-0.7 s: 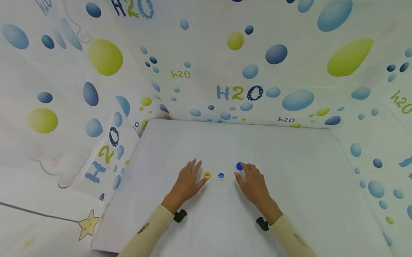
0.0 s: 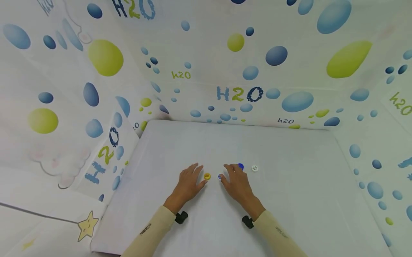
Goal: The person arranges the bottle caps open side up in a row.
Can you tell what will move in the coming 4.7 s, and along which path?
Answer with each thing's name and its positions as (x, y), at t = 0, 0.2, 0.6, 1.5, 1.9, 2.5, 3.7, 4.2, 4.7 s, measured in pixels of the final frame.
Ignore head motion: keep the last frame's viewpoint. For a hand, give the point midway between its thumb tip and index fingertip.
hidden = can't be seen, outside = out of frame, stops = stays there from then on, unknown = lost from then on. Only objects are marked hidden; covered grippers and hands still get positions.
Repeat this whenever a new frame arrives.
right hand: (217, 171) (215, 172) (210, 173) (205, 174) (204, 175) (203, 177) (202, 176) (202, 173) (202, 172)

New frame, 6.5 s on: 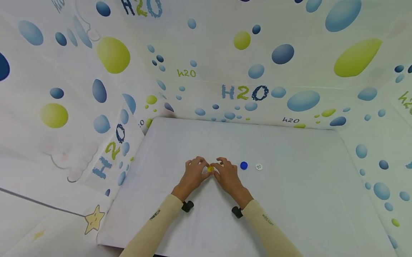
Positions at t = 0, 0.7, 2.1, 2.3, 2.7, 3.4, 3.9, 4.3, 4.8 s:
left hand: (205, 170) (206, 171) (205, 171) (205, 171) (211, 170) (218, 173) (219, 174) stops
right hand: (207, 169) (208, 170) (209, 171) (210, 171) (214, 170) (219, 173) stops

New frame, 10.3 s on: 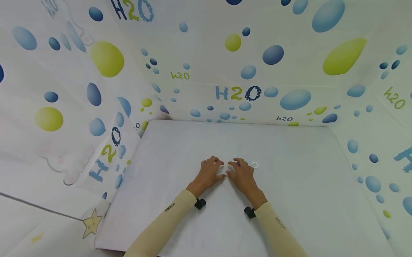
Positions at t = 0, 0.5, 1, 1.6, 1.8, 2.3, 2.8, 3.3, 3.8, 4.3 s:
left hand: (219, 170) (225, 165) (230, 163) (233, 162) stops
right hand: (222, 168) (232, 164) (236, 164) stops

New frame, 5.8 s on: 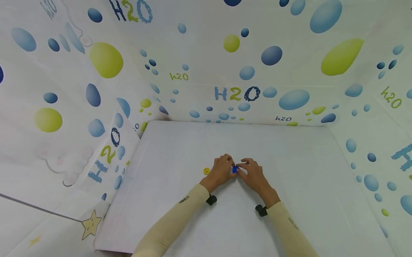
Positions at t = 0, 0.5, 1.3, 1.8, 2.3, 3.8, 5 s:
left hand: (230, 170) (230, 172) (230, 173) (229, 173) (235, 171) (246, 166) (249, 165)
right hand: (232, 169) (232, 172) (231, 172) (231, 172) (237, 167) (250, 167) (251, 167)

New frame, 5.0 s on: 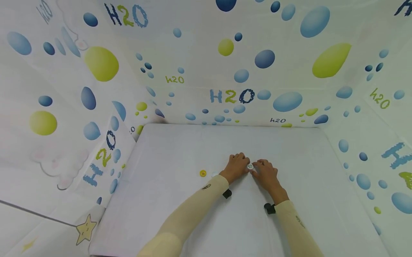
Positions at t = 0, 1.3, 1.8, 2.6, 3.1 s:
white bottle cap with dark print: (250, 167) (249, 167) (248, 169) (245, 174) (245, 176)
left hand: (245, 166) (243, 167) (244, 169) (241, 175) (241, 176)
right hand: (246, 168) (247, 168) (246, 170) (243, 172) (242, 176)

